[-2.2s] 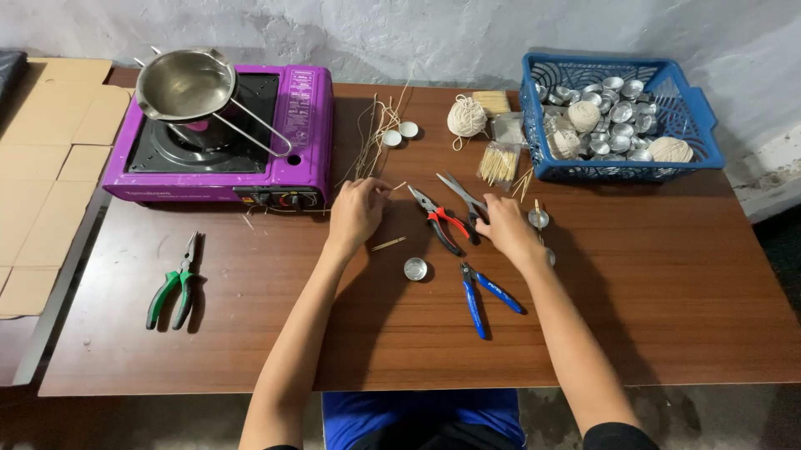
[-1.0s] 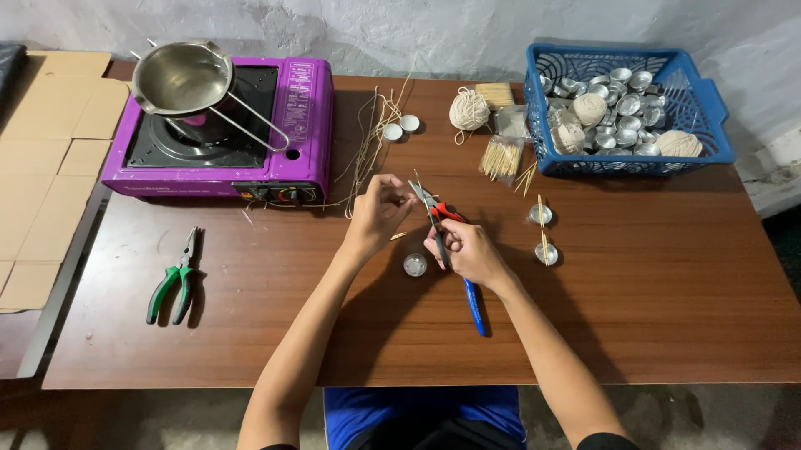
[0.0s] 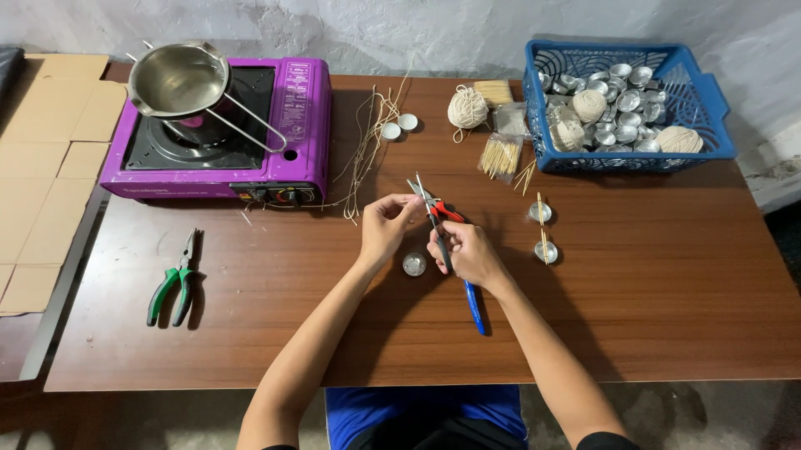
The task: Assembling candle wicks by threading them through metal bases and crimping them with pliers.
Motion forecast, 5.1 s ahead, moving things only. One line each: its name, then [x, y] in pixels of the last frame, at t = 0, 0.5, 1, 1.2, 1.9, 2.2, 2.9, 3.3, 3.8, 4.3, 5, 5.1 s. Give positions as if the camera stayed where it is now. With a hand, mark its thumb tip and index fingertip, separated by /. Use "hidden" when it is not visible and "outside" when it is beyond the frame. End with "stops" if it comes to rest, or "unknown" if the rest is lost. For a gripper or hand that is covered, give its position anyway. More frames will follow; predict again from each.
black-handled scissors: [433, 219] [438, 218] [438, 226] [438, 228] [434, 232] [474, 208] [472, 195] stops
wooden toothpick wick holder: [391, 239] [391, 239] [391, 239] [391, 239] [391, 239] [391, 239] [395, 239] [402, 230] [414, 217] [438, 215] [447, 215] [447, 214]
long waxed wick string: [363, 206] [362, 207] [361, 207] [361, 207] [360, 208] [372, 188] [335, 204] stops
short wick piece: hidden hidden hidden hidden [450, 199] [450, 199] [450, 199] [450, 199] [456, 197] [449, 219] hidden hidden
left hand: [422, 200]/[419, 196] [429, 202]/[426, 199] [428, 206]/[425, 201] [426, 206]/[425, 201] [423, 205]/[422, 201] [383, 187]/[385, 182] [399, 244]/[391, 233] [397, 243]/[392, 236] [412, 204]/[413, 198] [426, 202]/[427, 201] [429, 204]/[433, 206] [431, 207]/[434, 208]
right hand: [427, 248]/[430, 246] [425, 246]/[431, 250] [430, 248]/[431, 251] [431, 249]/[433, 251] [429, 250]/[432, 251] [473, 231]/[478, 214] [474, 210]/[474, 202] [452, 202]/[453, 198] [461, 201]/[460, 194] [453, 218]/[451, 214] [458, 217]/[454, 218] [456, 218]/[455, 220]

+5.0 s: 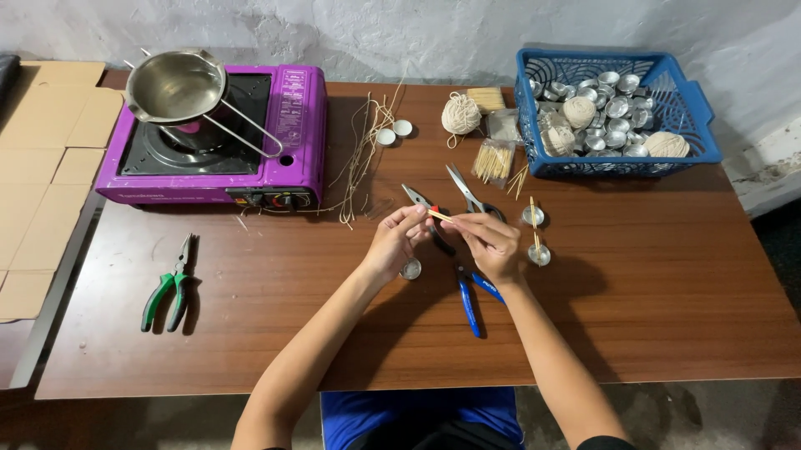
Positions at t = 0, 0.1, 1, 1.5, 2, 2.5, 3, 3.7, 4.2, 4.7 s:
left hand: [424, 208]/[427, 210] [426, 210]/[428, 211] [433, 211]/[432, 210] [437, 215]/[431, 213] [437, 218]/[433, 218] [435, 214]/[429, 210] [443, 222]/[434, 212] [443, 228]/[435, 226] [438, 222]/[438, 225] [436, 219]/[435, 225]

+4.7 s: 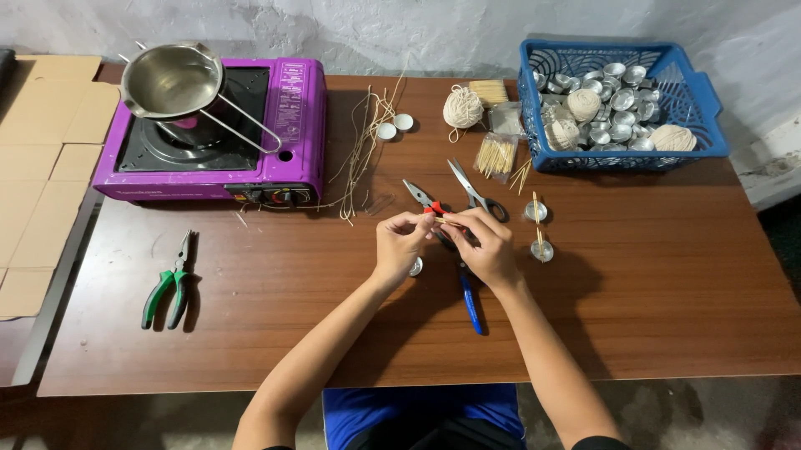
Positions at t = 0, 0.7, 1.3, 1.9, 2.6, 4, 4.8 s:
wooden toothpick wick holder: [442, 221] [439, 222] [425, 227] [412, 263] [409, 266] [411, 261] [418, 260]
short wick piece: [438, 222] [438, 223] [424, 229] [411, 264] [408, 266] hidden hidden
left hand: [437, 215]/[437, 221] [438, 216]/[433, 212] [414, 228]/[411, 221] [401, 247]/[405, 244] [402, 248]/[410, 249] [394, 245]/[394, 233] [396, 246]/[394, 235]
right hand: [442, 220]/[444, 219] [445, 221]/[444, 226] [441, 233]/[438, 226] [422, 280]/[421, 282] [411, 284]/[414, 290] [424, 282]/[421, 250] [427, 276]/[425, 253]

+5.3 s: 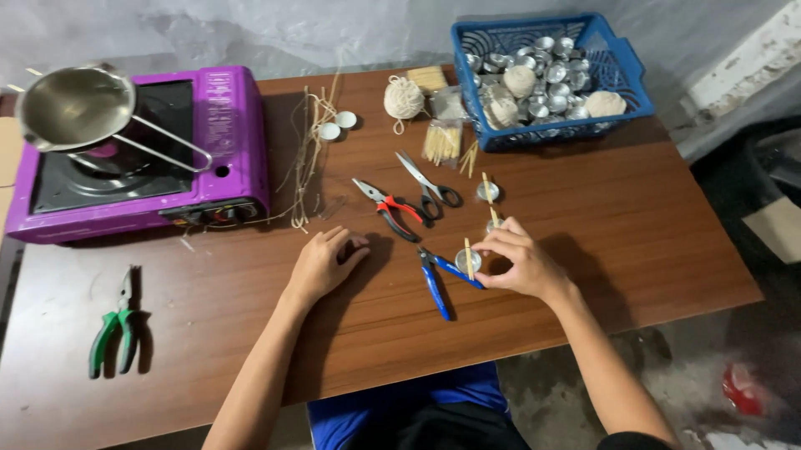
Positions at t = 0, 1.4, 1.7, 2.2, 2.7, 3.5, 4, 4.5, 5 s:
wooden toothpick wick holder: [468, 259] [507, 256] [502, 258] [502, 271] stops
aluminium tealight cup: [468, 261] [506, 258] [503, 261] [502, 272] stops
aluminium tealight cup: hidden hidden hidden hidden hidden hidden [542, 104] [483, 186] [388, 253]
left hand: [366, 253]/[362, 244] [398, 251]/[390, 242] [445, 276]/[451, 259] [437, 280]/[438, 275] [434, 274]/[436, 269] [433, 274]/[435, 269] [429, 274]/[431, 269] [416, 258]/[413, 250] [366, 261]/[362, 251]
right hand: [474, 273]/[473, 252] [519, 270]/[517, 247] [518, 270]/[514, 246] [562, 163]/[559, 158] [534, 115]/[546, 102] [534, 114]/[538, 115] [531, 108]/[536, 105] [480, 195]/[485, 197] [386, 267]/[386, 241]

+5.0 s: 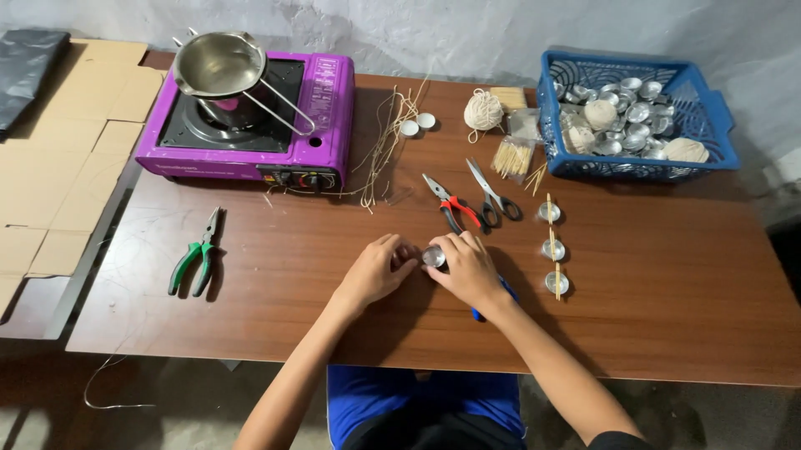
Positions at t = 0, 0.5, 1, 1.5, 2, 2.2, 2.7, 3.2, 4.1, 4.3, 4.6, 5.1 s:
aluminium tealight cup: [433, 256] [413, 260] [409, 255] [405, 265] stops
thin metal wire: hidden hidden hidden [361, 223] [367, 228] [391, 235] [410, 244] [411, 241] [403, 242] stops
left hand: [414, 263]/[409, 253] [412, 278]/[406, 248] [409, 273]/[404, 244] [359, 230]/[352, 211] [365, 236]/[362, 232] [391, 239]/[389, 233] [414, 253]/[414, 238] [410, 252]/[406, 233] [402, 243]/[398, 234] [396, 240]/[392, 236] [404, 253]/[395, 233] [405, 251]/[396, 235]
right hand: [430, 271]/[431, 246] [423, 276]/[419, 252] [449, 250]/[449, 234] [429, 263]/[426, 248] [414, 254]/[410, 243] [401, 252]/[401, 227] [410, 232]/[413, 227] [418, 231]/[420, 227] [414, 238]/[420, 236] [398, 257]/[404, 246] [400, 255]/[400, 246] [404, 252]/[402, 241]

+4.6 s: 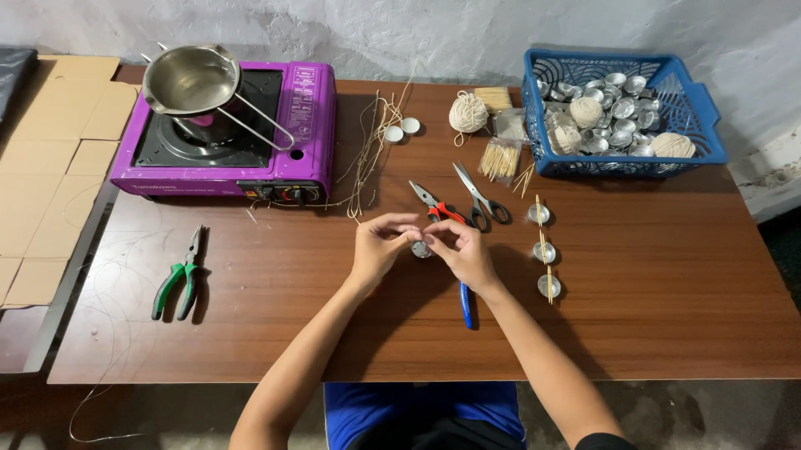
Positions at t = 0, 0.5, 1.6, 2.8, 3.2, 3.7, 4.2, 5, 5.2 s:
blue-handled cutters: [466, 302] [466, 302] [466, 302] [480, 285] [469, 267] [464, 257] stops
left hand: [425, 236]/[418, 215] [426, 234]/[419, 217] [424, 226]/[419, 222] [418, 222]/[413, 222] stops
right hand: [420, 236]/[422, 228] [425, 234]/[424, 223] [435, 227]/[436, 219] [474, 311]/[498, 282] [456, 276]/[466, 264] [453, 264]/[463, 254] [453, 261]/[460, 257] [453, 262]/[455, 259] [454, 263]/[453, 262]

